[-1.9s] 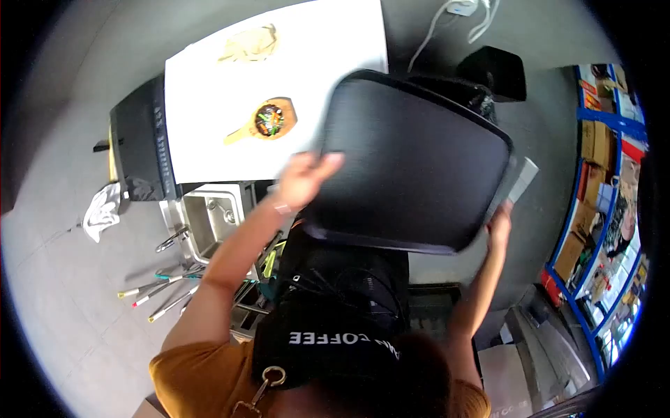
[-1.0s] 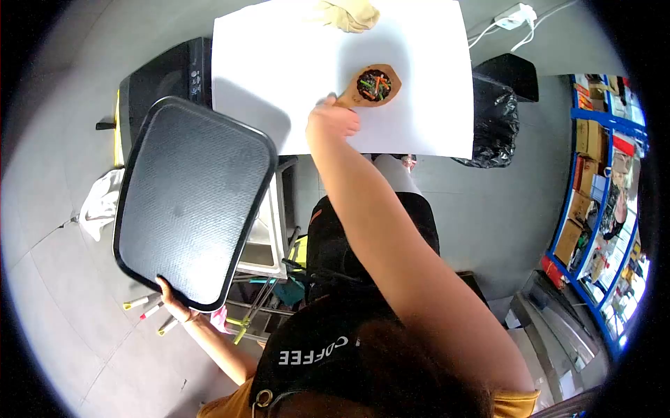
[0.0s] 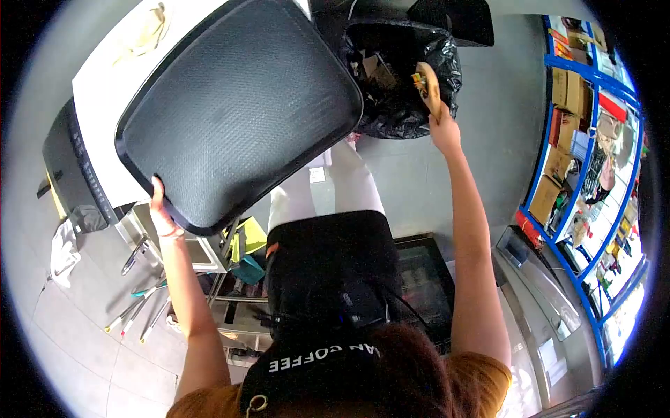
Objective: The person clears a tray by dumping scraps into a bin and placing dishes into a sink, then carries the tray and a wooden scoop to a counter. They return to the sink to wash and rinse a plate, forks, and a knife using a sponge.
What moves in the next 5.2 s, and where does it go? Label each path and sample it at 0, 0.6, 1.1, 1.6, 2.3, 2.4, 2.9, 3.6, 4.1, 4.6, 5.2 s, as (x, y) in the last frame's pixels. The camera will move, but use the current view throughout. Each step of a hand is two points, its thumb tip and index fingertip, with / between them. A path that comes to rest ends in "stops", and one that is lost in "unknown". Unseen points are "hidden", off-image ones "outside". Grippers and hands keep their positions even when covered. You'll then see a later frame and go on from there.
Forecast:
black plastic tray: (239, 115) (232, 102) (231, 105) (233, 104) (228, 94) (229, 93) (350, 236) (440, 336) (495, 323) (543, 327) (532, 335)
wooden scoop: (429, 89) (399, 77) (396, 86) (404, 70) (453, 103) (466, 137) (434, 398) (428, 391) (496, 328) (539, 327) (529, 337)
left hand: (154, 179)/(165, 167) (171, 170)/(179, 162) (171, 171)/(177, 165) (172, 169)/(178, 163) (171, 170)/(181, 158) (170, 172)/(183, 158) (210, 260)/(228, 236) (469, 350)/(464, 328) (520, 321)/(512, 311) (566, 303)/(561, 300) (552, 320)/(548, 317)
right hand: (430, 116)/(442, 101) (403, 107)/(406, 90) (405, 106)/(404, 96) (428, 99)/(421, 78) (452, 149)/(445, 132) (456, 183)/(450, 165) (415, 378)/(417, 365) (415, 382)/(421, 376) (478, 379)/(482, 378) (520, 349)/(520, 350) (513, 351)/(512, 353)

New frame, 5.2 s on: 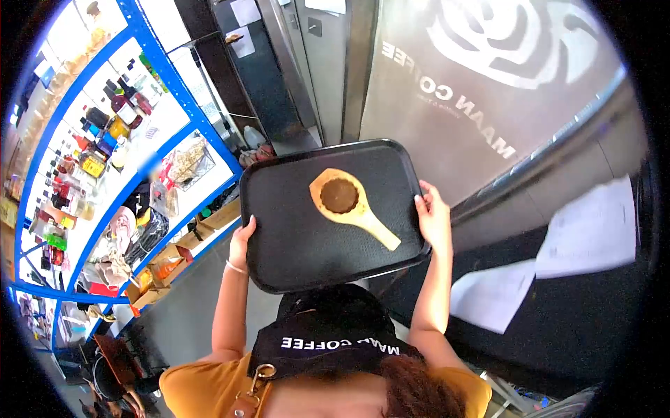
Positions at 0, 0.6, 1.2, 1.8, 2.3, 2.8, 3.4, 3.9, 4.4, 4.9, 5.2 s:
black plastic tray: (335, 216) (390, 89) (437, 68) (466, 47) (496, 42) (505, 36) (526, 44) (534, 41) (545, 48) (560, 59) (560, 59)
wooden scoop: (349, 205) (408, 84) (449, 66) (472, 47) (502, 42) (510, 29) (539, 43) (552, 51) (560, 60) (572, 72) (575, 74)
purple door curtain with logo: (471, 94) (506, 80) (516, 108) hidden hidden hidden hidden hidden hidden hidden hidden
left hand: (253, 216)/(266, 220) (349, 70)/(352, 79) (409, 49)/(411, 56) (443, 31)/(445, 37) (481, 26)/(481, 31) (491, 24)/(492, 27) (518, 33)/(518, 36) (529, 34)/(529, 35) (541, 41)/(540, 42) (558, 54)/(557, 55) (559, 57)/(559, 57)
right hand: (418, 196)/(425, 178) (484, 62)/(490, 62) (540, 70)/(546, 68) (501, 29)/(501, 30) (516, 13)/(518, 10) (513, 32)/(516, 33) (538, 43)/(540, 45) (552, 52)/(553, 54) (560, 60)/(561, 61) (572, 72)/(572, 74) (575, 75)/(576, 76)

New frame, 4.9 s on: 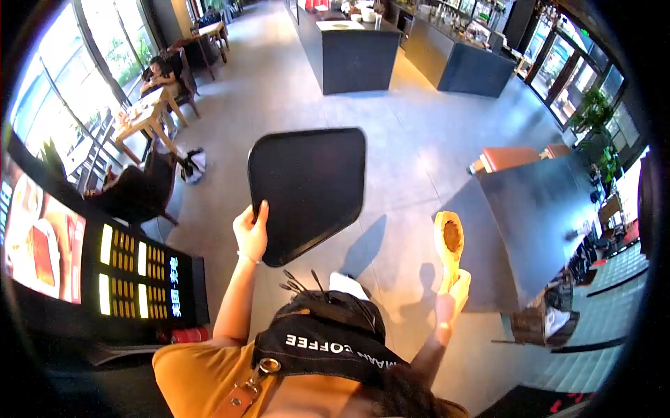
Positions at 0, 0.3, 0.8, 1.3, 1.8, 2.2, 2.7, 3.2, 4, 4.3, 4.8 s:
black plastic tray: (307, 191) (309, 129) (355, 50) (370, 16) (351, 1) (346, 4) (342, 11) (345, 13) (345, 13) (345, 13) hidden
wooden scoop: (450, 246) (439, 127) (449, 70) (428, 30) (412, 16) (407, 12) (401, 8) (406, 10) (444, 18) (455, 25) (477, 43)
left hand: (265, 202)/(262, 214) (293, 139)/(288, 137) (351, 53)/(348, 50) (366, 16)/(364, 17) (347, 3)/outside (347, 5)/(348, 3) (345, 16)/(346, 12) (348, 15)/(348, 12) (444, 20)/(445, 23) (455, 27)/(456, 29) (474, 44)/(473, 43)
right hand: (449, 269)/(455, 270) (448, 146)/(455, 147) (454, 77)/(458, 82) (432, 34)/(436, 36) (413, 18)/(417, 20) (408, 13)/(411, 15) (401, 8)/(403, 10) (405, 9)/(408, 10) (443, 19)/(445, 19) (459, 27)/(461, 27) (495, 50)/(494, 51)

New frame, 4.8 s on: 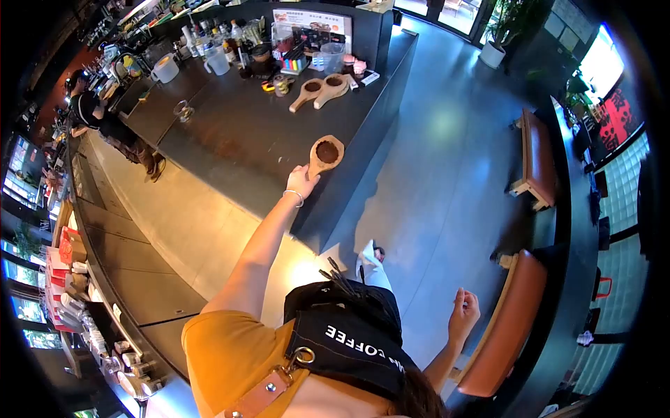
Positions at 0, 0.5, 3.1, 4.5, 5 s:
wooden scoop: (325, 156) (346, 108) hidden hidden hidden
left hand: (318, 178)/(310, 169) (341, 122)/(332, 116) unknown
right hand: (463, 290)/(458, 302) (482, 139)/(481, 148) unknown

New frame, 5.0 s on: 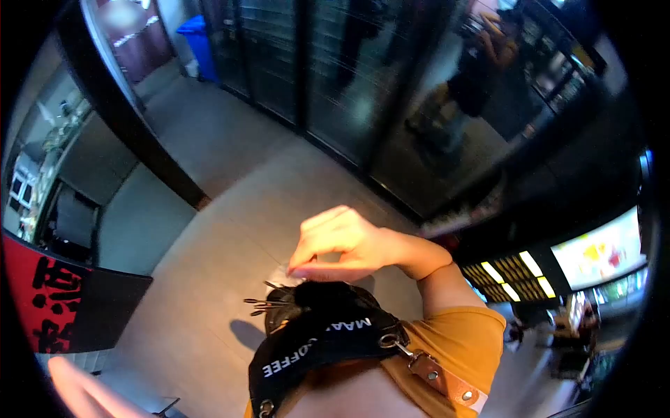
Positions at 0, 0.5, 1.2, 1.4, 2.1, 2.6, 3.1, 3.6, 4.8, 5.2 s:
purple door curtain with logo: (134, 37) (134, 37) (134, 37) (134, 37) (134, 37) (132, 23) (130, 25) hidden hidden hidden

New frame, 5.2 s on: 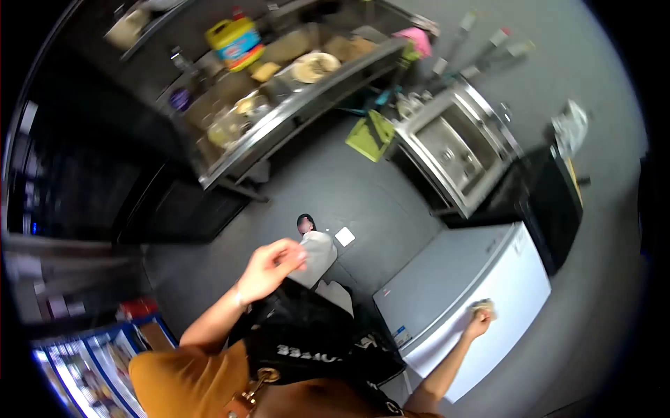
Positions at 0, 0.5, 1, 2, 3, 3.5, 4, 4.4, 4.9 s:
pale yellow cloth: (483, 308) (235, 139) (201, 105) (206, 94) (211, 100) (209, 106) (220, 102) (215, 107) (213, 101)
chrome faucet handle: (199, 73) (199, 73) (207, 75) (211, 86) stops
left hand: (301, 257)/(304, 256) (235, 144)/(242, 127) (197, 102)/(199, 102) (198, 95)/(205, 93) (208, 102)/(209, 98) (199, 114)/(212, 107) (208, 107)/(212, 99) (213, 108)/(216, 104) (208, 100)/(211, 99)
right hand: (481, 310)/(482, 310) (240, 132)/(244, 125) (210, 81)/(208, 71) (205, 84)/(207, 90) (200, 103)/(207, 98) (201, 104)/(200, 100) (205, 101)/(209, 98) (214, 97)/(209, 101) (202, 72)/(202, 79)

